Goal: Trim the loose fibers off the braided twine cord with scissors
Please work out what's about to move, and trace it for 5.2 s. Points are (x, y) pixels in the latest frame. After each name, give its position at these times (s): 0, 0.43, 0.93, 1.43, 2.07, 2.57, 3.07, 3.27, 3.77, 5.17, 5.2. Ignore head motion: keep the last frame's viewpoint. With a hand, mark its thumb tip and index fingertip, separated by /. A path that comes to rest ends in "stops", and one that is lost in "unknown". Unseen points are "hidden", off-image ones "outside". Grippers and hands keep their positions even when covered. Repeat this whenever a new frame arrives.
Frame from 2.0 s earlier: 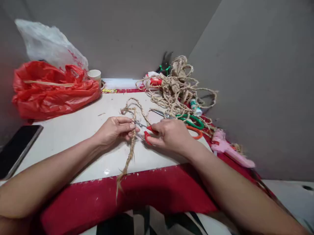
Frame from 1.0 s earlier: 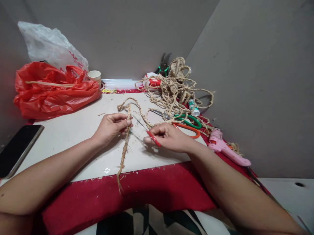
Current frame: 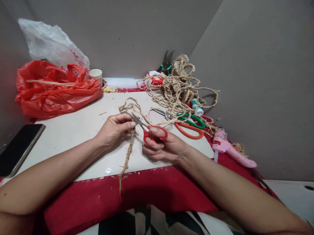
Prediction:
small red-handled scissors: (147, 129) (146, 128) (150, 120) (142, 125) (163, 112) (148, 117) (149, 115) (147, 119) (158, 116) (140, 130) (140, 131)
braided twine cord: (133, 127) (132, 126) (130, 123) (129, 124) (150, 126) (138, 123) (138, 126) (138, 133) (145, 136) (129, 125) (129, 125)
left hand: (137, 125)/(136, 121) (137, 123)/(137, 119) (132, 117)/(133, 116) (128, 116)/(126, 117) (132, 120)/(129, 123) (130, 120)/(127, 122) (137, 130)/(135, 131) (141, 143)/(134, 140) (145, 153)/(142, 148) (128, 137)/(128, 128) (128, 137)/(128, 129)
right hand: (151, 128)/(158, 148) (150, 128)/(159, 146) (146, 128)/(144, 141) (141, 131)/(136, 142) (159, 110)/(145, 117) (146, 117)/(136, 126) (144, 121)/(131, 123) (144, 123)/(132, 125) (154, 119)/(142, 126) (143, 137)/(147, 130) (143, 137)/(147, 130)

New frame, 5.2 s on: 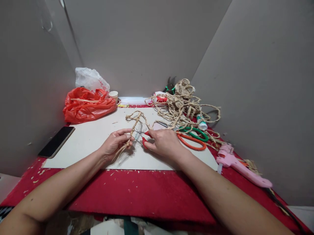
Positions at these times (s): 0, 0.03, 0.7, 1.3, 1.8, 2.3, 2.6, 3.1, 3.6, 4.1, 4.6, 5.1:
small red-handled scissors: (143, 136) (143, 136) (142, 136) (141, 137) (144, 134) (141, 140) (142, 140) (143, 139) (142, 140) (141, 142) (141, 143) (145, 135)
left hand: (132, 137)/(133, 131) (132, 137)/(133, 132) (130, 136)/(131, 130) (132, 136)/(131, 133) (130, 136)/(129, 133) (130, 136)/(130, 133) (131, 136)/(130, 134) (131, 136)/(130, 133) (131, 137)/(130, 135) (132, 137)/(129, 135) (133, 139)/(128, 137) (129, 134)/(126, 133)
right hand: (145, 141)/(150, 137) (145, 141)/(150, 137) (144, 142)/(149, 138) (143, 141)/(149, 141) (145, 138)/(150, 144) (144, 145)/(149, 145) (145, 144)/(151, 146) (145, 144)/(150, 146) (145, 143)/(150, 146) (143, 146)/(149, 147) (142, 147)/(149, 148) (145, 140)/(152, 146)

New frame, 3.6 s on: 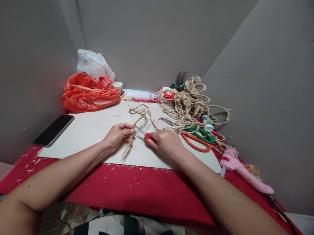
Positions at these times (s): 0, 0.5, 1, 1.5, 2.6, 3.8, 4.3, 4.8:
small red-handled scissors: (146, 135) (144, 138) (144, 138) (149, 130) (147, 135) (145, 137) (144, 138) (147, 141)
right hand: (149, 139)/(153, 142) (147, 142)/(152, 144) (146, 143)/(152, 144) (150, 136)/(156, 143) (149, 140)/(155, 144) (148, 140)/(153, 146) (147, 143)/(153, 147) (146, 146)/(154, 149)

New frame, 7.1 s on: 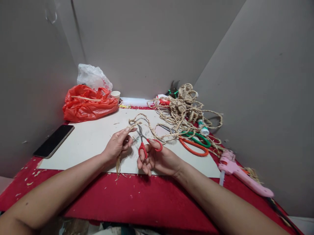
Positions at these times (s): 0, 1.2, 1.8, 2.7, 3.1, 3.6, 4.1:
left hand: (131, 128)/(137, 133) (136, 136)/(136, 131) stops
right hand: (148, 139)/(143, 159) (147, 139)/(148, 155) (149, 138)/(157, 155) (146, 140)/(147, 160) (145, 140)/(148, 157) (144, 142)/(151, 157) (148, 138)/(156, 157)

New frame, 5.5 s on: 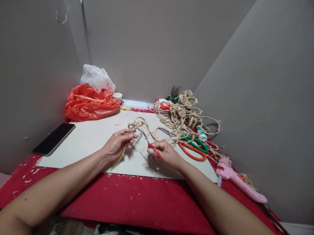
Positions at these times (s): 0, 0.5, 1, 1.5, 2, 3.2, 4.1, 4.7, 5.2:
small red-handled scissors: (149, 144) (147, 145) (148, 144) (147, 145) (147, 148) (147, 148) (146, 145) (139, 144) (151, 135)
braided twine cord: (135, 130) (134, 132) (134, 132) (136, 132) (138, 137) (137, 137) (132, 132) (131, 136) (136, 137)
left hand: (135, 137)/(134, 132) (134, 136)/(134, 131) (134, 136)/(134, 133) (136, 135)/(138, 139) (137, 139)/(138, 145) (138, 141)/(137, 147) (133, 136)/(132, 139) (132, 136)/(130, 140) (131, 136)/(130, 136)
right hand: (146, 151)/(156, 160) (149, 146)/(151, 162) (143, 148)/(155, 155) (148, 150)/(155, 154) (149, 152)/(156, 155) (149, 153)/(154, 157) (149, 148)/(157, 156) (135, 146)/(146, 158) (146, 138)/(150, 148)

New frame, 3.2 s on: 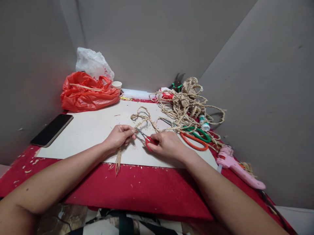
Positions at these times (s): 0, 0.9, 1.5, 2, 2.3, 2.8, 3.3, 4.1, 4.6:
small red-handled scissors: (147, 138) (146, 135) (138, 134) (152, 125) (149, 127) (148, 132) (147, 133) (150, 129) (149, 127)
braided twine cord: (137, 127) (132, 122) (131, 126) (136, 127) (135, 129) (136, 128) (137, 130) (142, 129) (142, 128)
left hand: (138, 132)/(136, 137) (133, 126)/(132, 129) (131, 127)/(129, 131) (130, 126)/(129, 127) (131, 126)/(131, 126) (132, 130)/(132, 130) (134, 131)/(137, 132) (140, 132)/(141, 132) (141, 132)/(141, 132)
right hand: (149, 143)/(154, 147) (149, 138)/(157, 146) (134, 136)/(147, 148) (146, 128)/(150, 138) (144, 130)/(147, 139) (141, 136)/(147, 144) (141, 137)/(146, 144) (144, 134)/(149, 142) (146, 133)/(147, 140)

